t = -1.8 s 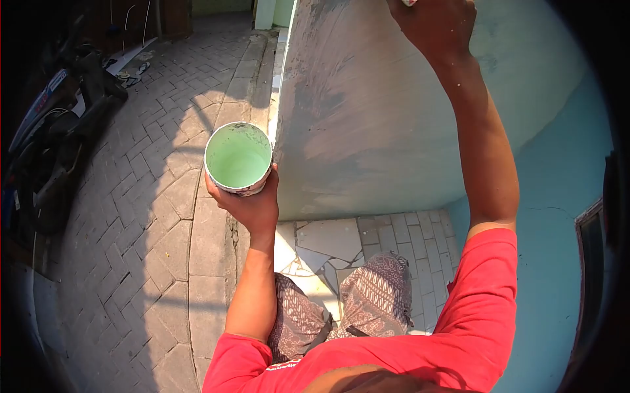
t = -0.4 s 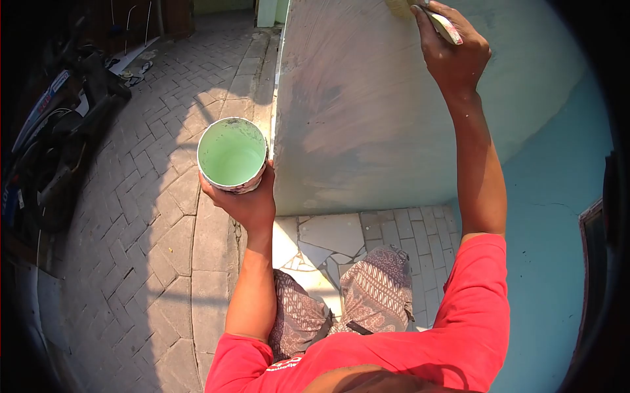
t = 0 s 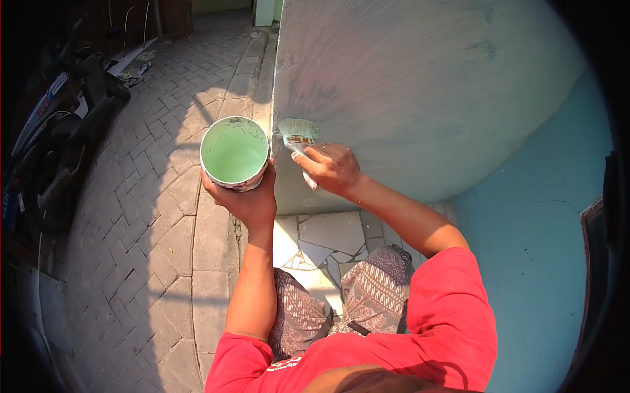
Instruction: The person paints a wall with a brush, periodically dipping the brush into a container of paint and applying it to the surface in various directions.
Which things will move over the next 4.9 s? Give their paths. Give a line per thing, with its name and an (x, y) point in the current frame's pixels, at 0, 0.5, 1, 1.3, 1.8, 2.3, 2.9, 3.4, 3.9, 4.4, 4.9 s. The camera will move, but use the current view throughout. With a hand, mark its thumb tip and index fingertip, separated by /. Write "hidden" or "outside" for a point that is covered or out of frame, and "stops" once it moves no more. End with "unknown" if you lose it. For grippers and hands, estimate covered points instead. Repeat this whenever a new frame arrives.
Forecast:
round container of green paint: (235, 154) (241, 152) (240, 152) (246, 152) (250, 152) (256, 150) (258, 150) (249, 152) (251, 152) stops
white-handled paintbrush: (298, 145) (513, 2) hidden hidden hidden hidden hidden outside hidden hidden hidden
left hand: (272, 162)/(205, 161) (277, 161)/(211, 158) (274, 161)/(211, 157) (277, 162)/(216, 157) (282, 162)/(221, 155) (287, 160)/(225, 153) (290, 162)/(228, 152) (281, 162)/(220, 154) stops
right hand: (311, 159)/(304, 155) outside unknown

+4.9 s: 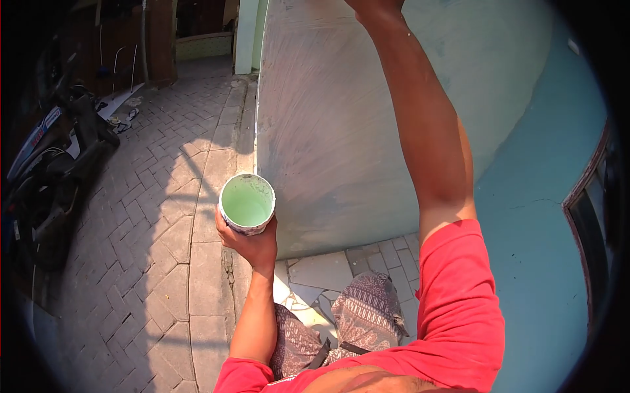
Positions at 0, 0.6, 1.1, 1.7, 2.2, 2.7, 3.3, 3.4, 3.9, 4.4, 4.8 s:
round container of green paint: (247, 203) (244, 204) (241, 205) (234, 207) (243, 205) (247, 203) (239, 204) (240, 204) (230, 204) (240, 202) (237, 204)
white-handled paintbrush: hidden hidden hidden (453, 56) (451, 54) (449, 52) (441, 73) (467, 88) (291, 180) (304, 161) (316, 143)
left hand: (271, 211)/(221, 206) (270, 212)/(220, 207) (267, 212)/(215, 209) (264, 214)/(209, 211) (271, 214)/(219, 208) (275, 210)/(223, 206) (268, 211)/(215, 208) (269, 211)/(217, 207) (259, 211)/(208, 212) (268, 208)/(217, 207) (265, 210)/(212, 211)
right hand: outside outside outside (455, 51)/(459, 55) outside (443, 48)/(448, 50) (445, 71)/(449, 73) (472, 84)/(475, 87) (303, 190)/(299, 188) (435, 29)/(434, 25) (324, 150)/(320, 144)

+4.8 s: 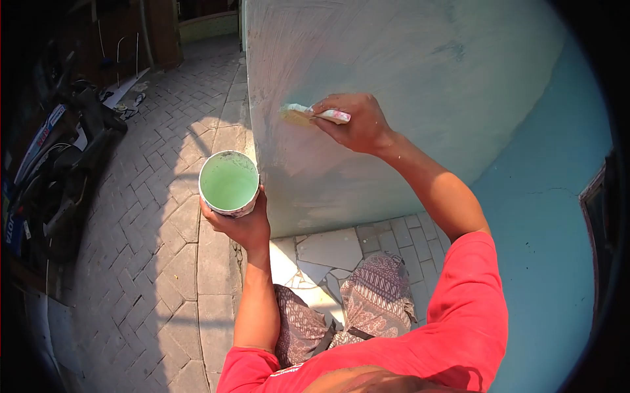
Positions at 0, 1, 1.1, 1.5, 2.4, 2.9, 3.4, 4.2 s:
round container of green paint: (229, 183) (223, 184) (223, 184) (221, 185) outside hidden hidden hidden
white-handled paintbrush: (311, 114) (294, 159) (293, 163) (288, 177) (437, 217) (518, 213) (580, 207) (433, 55)

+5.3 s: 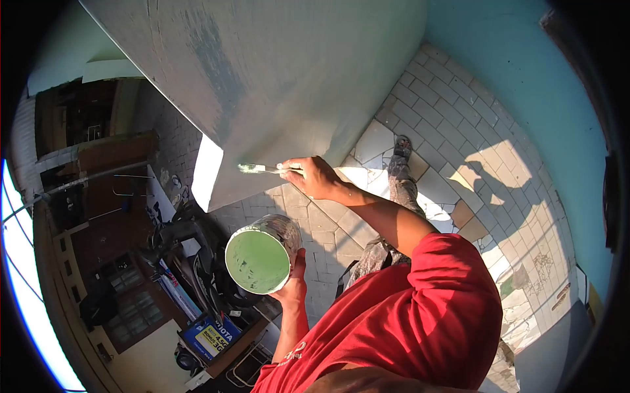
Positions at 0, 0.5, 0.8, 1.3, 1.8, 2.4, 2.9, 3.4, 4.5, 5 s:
round container of green paint: (261, 256) (257, 274) (258, 269) (264, 281) (254, 281) (254, 270) (256, 281) (256, 286) (263, 309) (277, 305)
white-handled paintbrush: (266, 169) (310, 78) (259, 170) (321, 70) (317, 90) (259, 200) (347, 81) (314, 157) (229, 57) (225, 58)
left hand: (300, 252)/(263, 242) (291, 268)/(254, 261) (292, 265)/(257, 256) (292, 274)/(259, 270) (284, 273)/(252, 269) (292, 262)/(255, 255) (290, 271)/(255, 267) (291, 275)/(256, 272) (294, 288)/(261, 299) (306, 284)/(270, 297)
right hand: (286, 165)/(287, 158) (315, 98)/(321, 94) (279, 169)/(279, 160) (322, 89)/(331, 86) (329, 98)/(333, 92) (274, 207)/(274, 200) (346, 94)/(354, 93) (323, 171)/(325, 161) (245, 78)/(243, 72) (248, 53)/(237, 52)

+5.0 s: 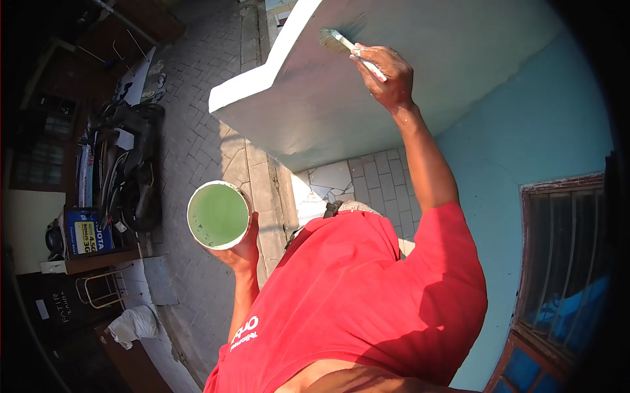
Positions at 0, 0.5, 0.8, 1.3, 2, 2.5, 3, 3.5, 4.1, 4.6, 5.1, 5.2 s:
round container of green paint: (219, 215) (227, 203) (233, 202) (226, 203) (210, 205) (207, 203) (210, 201) (206, 209) (207, 208) (215, 207) stops
white-handled paintbrush: (350, 49) (310, 82) (354, 42) (321, 82) (274, 115) (357, 29) (292, 81) (292, 87) (430, 3) (297, 102) (380, 30) (329, 85)
left hand: (251, 215)/(222, 204) (263, 205)/(229, 196) (271, 206)/(220, 194) (266, 206)/(218, 197) (247, 210)/(198, 200) (244, 209)/(195, 197) (247, 207)/(197, 195) (243, 211)/(193, 207) (246, 211)/(194, 206) (254, 210)/(201, 201) (257, 211)/(207, 206) (259, 210)/(207, 204)
right hand: (361, 60)/(360, 55) (317, 100)/(310, 92) (359, 55)/(361, 49) (330, 94)/(326, 92) (282, 124)/(278, 120) (342, 45)/(341, 41) (300, 91)/(298, 86) (298, 104)/(293, 100) outside (309, 111)/(303, 106) (378, 50)/(376, 44) (336, 100)/(331, 96)

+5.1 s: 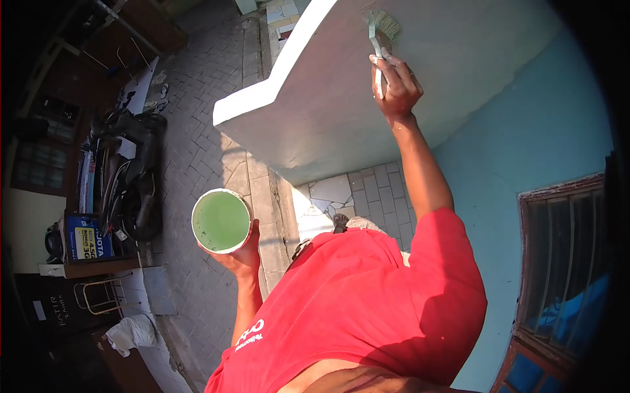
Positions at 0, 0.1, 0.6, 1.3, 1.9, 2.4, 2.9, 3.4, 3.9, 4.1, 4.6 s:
round container of green paint: (222, 221) (224, 220) (224, 222) (223, 223) (208, 228) (199, 222) (219, 204) (234, 228) (245, 244) (248, 250) (250, 213)
white-handled paintbrush: (379, 46) (330, 100) (474, 34) (310, 92) (278, 126) (482, 3) (304, 110) (445, 74) (420, 134) (423, 135) (393, 110)
left hand: (260, 223)/(211, 217) (262, 222)/(212, 215) (257, 225)/(219, 216) (259, 225)/(213, 217) (244, 230)/(197, 223) (233, 224)/(189, 218) (257, 210)/(212, 195) (269, 228)/(240, 216) (280, 251)/(240, 234) (284, 255)/(240, 239) (287, 218)/(244, 204)
right hand: (377, 66)/(375, 61) (337, 115)/(332, 111) (463, 38)/(467, 38) (322, 101)/(320, 98) (284, 141)/(279, 137) outside (321, 119)/(315, 115) (460, 84)/(462, 86) (433, 141)/(436, 143) (436, 142)/(441, 144) (408, 113)/(412, 114)

